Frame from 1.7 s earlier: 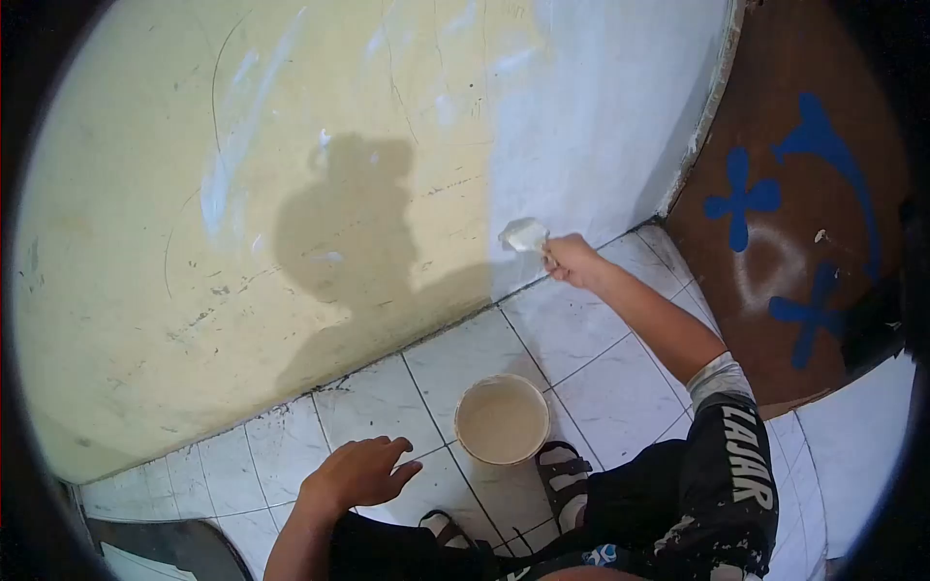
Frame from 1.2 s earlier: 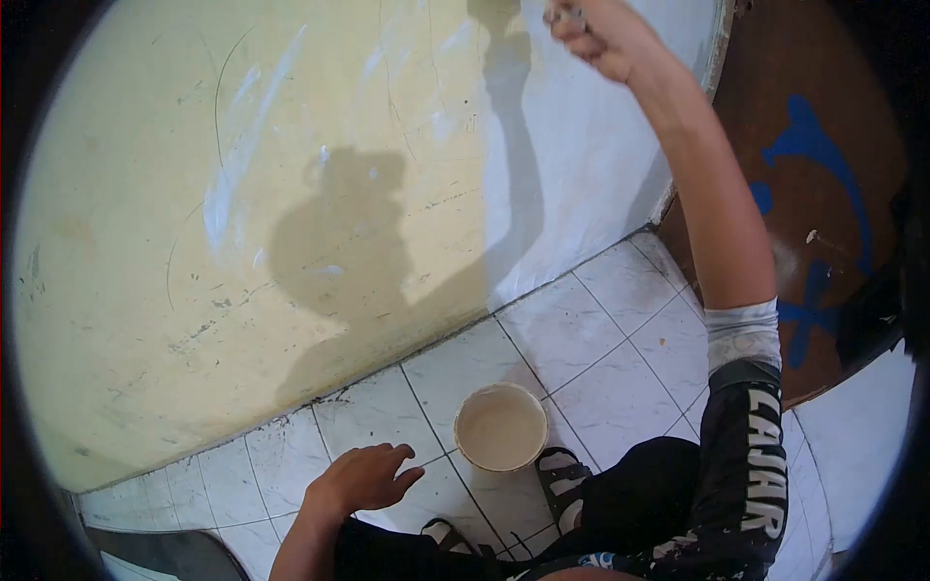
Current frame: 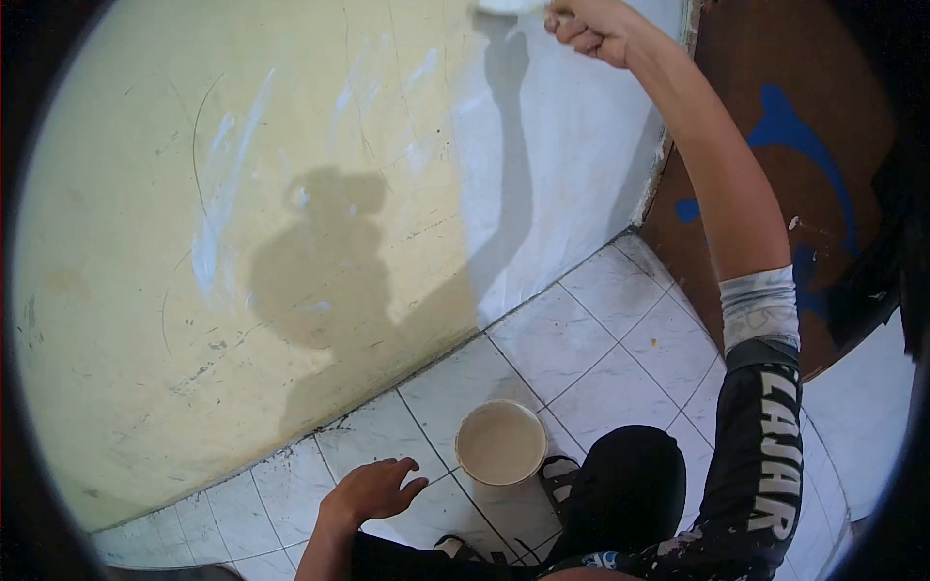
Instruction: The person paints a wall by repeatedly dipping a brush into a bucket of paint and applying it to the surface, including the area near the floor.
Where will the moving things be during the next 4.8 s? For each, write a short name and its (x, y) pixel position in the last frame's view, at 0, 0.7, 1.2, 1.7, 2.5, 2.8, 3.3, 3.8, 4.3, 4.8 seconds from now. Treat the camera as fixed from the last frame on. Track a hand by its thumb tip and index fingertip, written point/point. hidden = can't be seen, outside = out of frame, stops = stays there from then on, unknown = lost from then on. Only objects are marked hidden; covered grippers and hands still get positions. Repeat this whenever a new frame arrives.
white paintbrush: (520, 4) (529, 195) (533, 0) (523, 149) (500, 104) (489, 85) (494, 92) outside (515, 186) outside
right hand: (548, 5)/(548, 16) (548, 202)/(547, 209) (557, 4)/(550, 11) (542, 167)/(539, 178) outside (511, 107)/(506, 117) (510, 90)/(512, 98) outside/(501, 1) (537, 196)/(537, 203) (521, 20)/(519, 1)

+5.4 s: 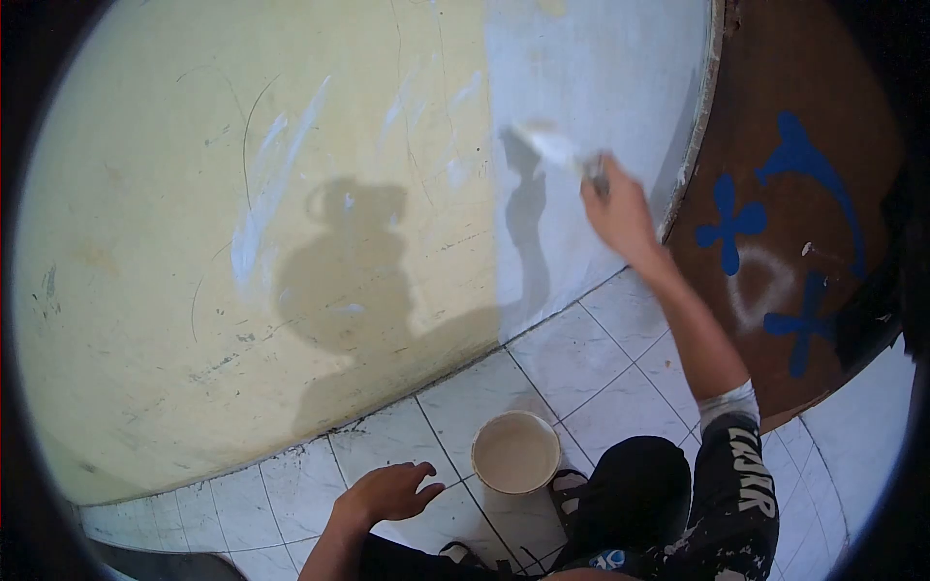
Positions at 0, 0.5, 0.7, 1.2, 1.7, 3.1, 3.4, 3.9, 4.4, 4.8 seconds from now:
white paintbrush: (558, 150) (542, 119) (559, 224) (524, 37) (519, 258) (520, 440) (500, 449) (498, 448) (495, 450) (503, 455)
left hand: (442, 488)/(431, 476) (439, 483)/(427, 472) (446, 483)/(432, 473) (447, 482)/(434, 471) (436, 489)/(425, 477) (426, 503)/(421, 487) (421, 507)/(416, 492) stops
right hand: (585, 185)/(593, 159) (554, 159)/(556, 137) (578, 240)/(577, 223) (567, 28)/(574, 24) (530, 292)/(533, 280) (547, 437)/(533, 429) (522, 453)/(506, 452) (512, 457)/(508, 454) (510, 459)/(507, 456) (514, 447)/(518, 439)

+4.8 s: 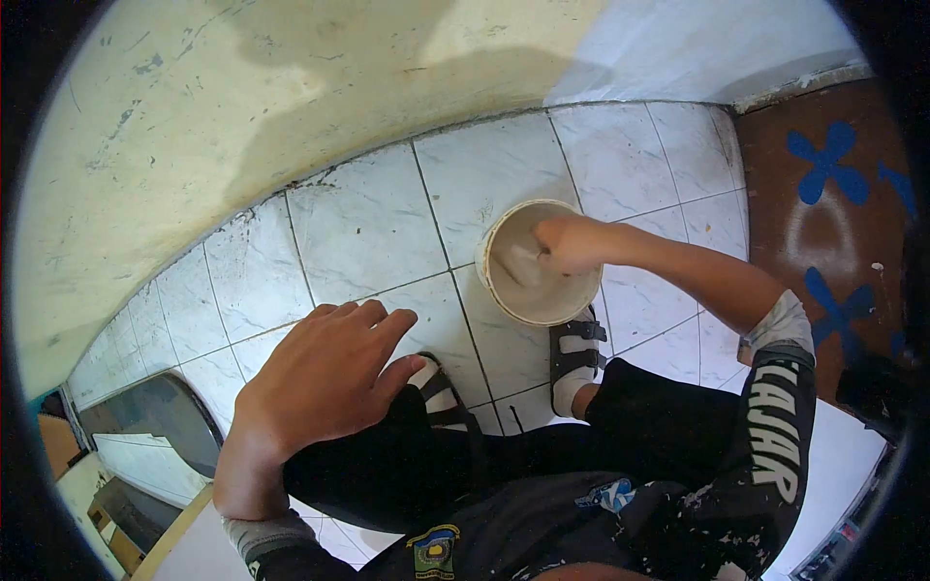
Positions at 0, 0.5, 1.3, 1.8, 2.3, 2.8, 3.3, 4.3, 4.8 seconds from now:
white paintbrush: (526, 261) (516, 265) (539, 263) (584, 264) (616, 257) hidden hidden outside hidden
left hand: (413, 362)/(404, 325) (418, 365)/(407, 325) (410, 367)/(400, 326) (422, 358)/(410, 318) (437, 350)/(416, 312) (463, 335)/(443, 295) (484, 314)/(464, 281) (480, 334)/(463, 292) (482, 333)/(458, 292)
right hand: (547, 258)/(551, 245) (531, 268)/(540, 256) (571, 271)/(558, 255) (630, 282)/(625, 262) (651, 288)/(656, 267) unknown

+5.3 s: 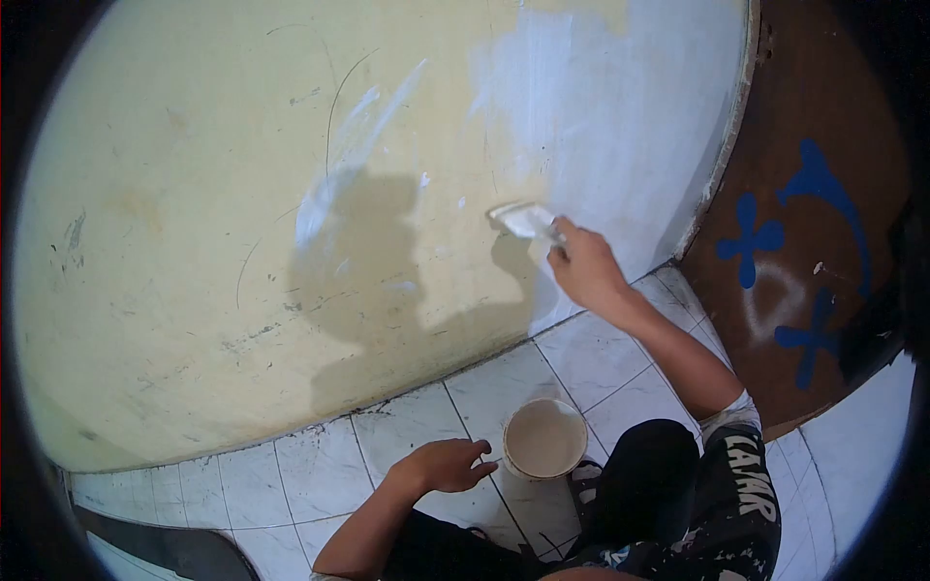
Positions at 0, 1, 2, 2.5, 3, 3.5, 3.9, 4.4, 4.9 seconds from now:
white paintbrush: (533, 224) (560, 197) (560, 189) (529, 226) (531, 179) (517, 200) (522, 246) (560, 7) (549, 87)
right hand: (550, 251)/(554, 234) (575, 214)/(579, 201) (578, 200)/(580, 188) (536, 269)/(540, 242) (554, 189)/(553, 183) (525, 244)/(528, 219) (537, 258)/(537, 250) (555, 19)/(561, 7) (574, 124)/(579, 110)

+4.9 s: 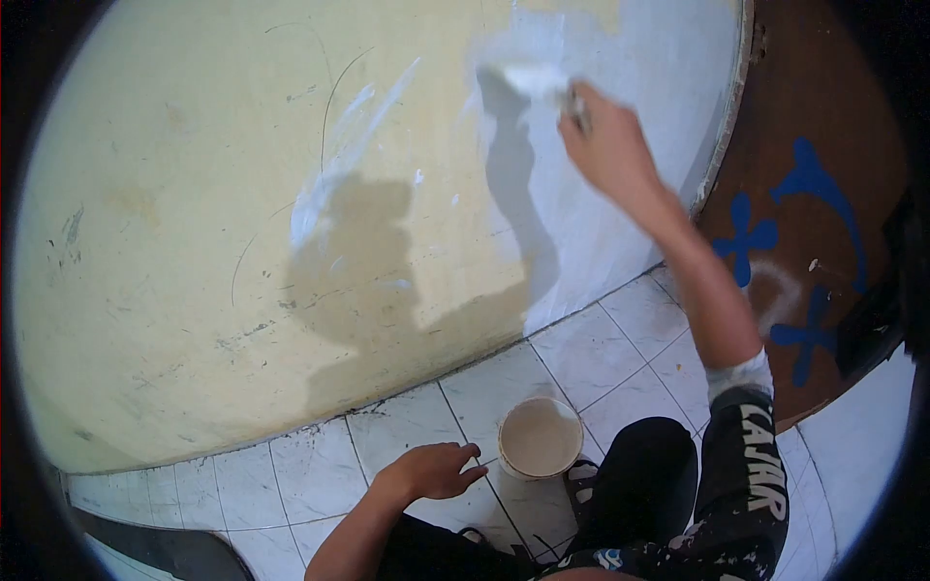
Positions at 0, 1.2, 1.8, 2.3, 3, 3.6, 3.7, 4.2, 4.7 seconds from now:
white paintbrush: (541, 83) (560, 184) (533, 312) (536, 273) (531, 308) (540, 253) (547, 224) (530, 325) (533, 339)
left hand: (485, 471)/(473, 458) (493, 465)/(479, 454) (487, 452)/(473, 443) (487, 450)/(474, 440) (480, 452)/(470, 440) (487, 452)/(476, 442) (487, 450)/(474, 441) (489, 454)/(476, 441) (502, 446)/(495, 456)
right hand: (565, 119)/(570, 105) (576, 204)/(581, 197) (541, 333)/(541, 319) (546, 278)/(548, 272) (539, 332)/(538, 315) (552, 271)/(552, 264) (557, 254)/(558, 248) (543, 339)/(541, 325) (556, 337)/(542, 327)

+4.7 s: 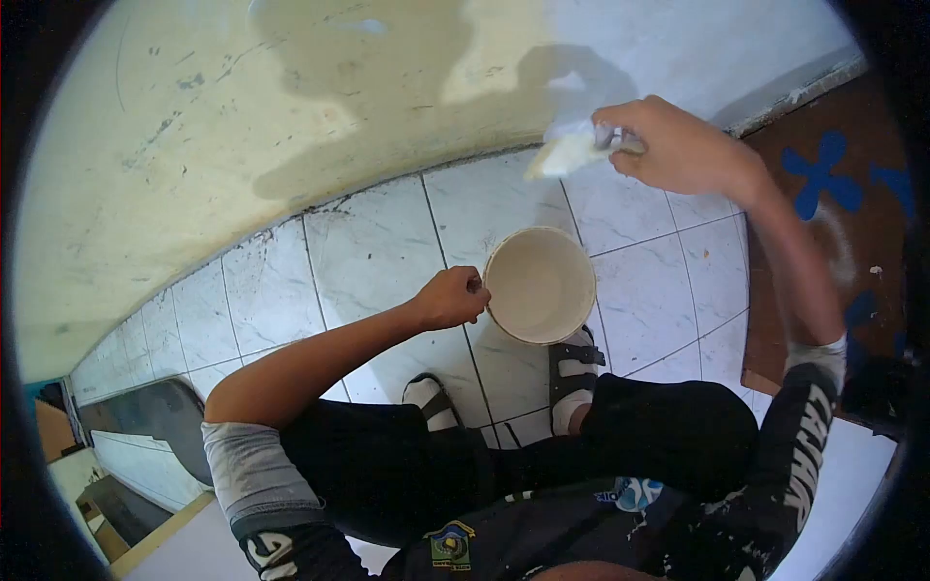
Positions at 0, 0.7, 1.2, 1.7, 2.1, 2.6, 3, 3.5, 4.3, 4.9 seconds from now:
white paintbrush: (580, 148) (476, 290) (459, 303) (506, 286) (545, 146) (552, 161) (545, 165) (545, 156) (615, 28) (553, 142)
white paint bucket: (539, 285) (501, 297) (472, 300) stops
left hand: (488, 291)/(475, 300) (450, 292)/(438, 296) (420, 297)/(413, 301) (377, 308)/(371, 317) (473, 403)/(434, 380) (493, 344)/(456, 330) (492, 334)/(460, 319) stops
right hand: (620, 160)/(598, 135) (505, 305)/(499, 299) (484, 307)/(479, 300) (547, 273)/(554, 284) (581, 185)/(574, 193) (559, 181)/(557, 187) (549, 179)/(548, 185) (550, 168)/(549, 175) (628, 60)/(621, 68) (557, 161)/(556, 168)

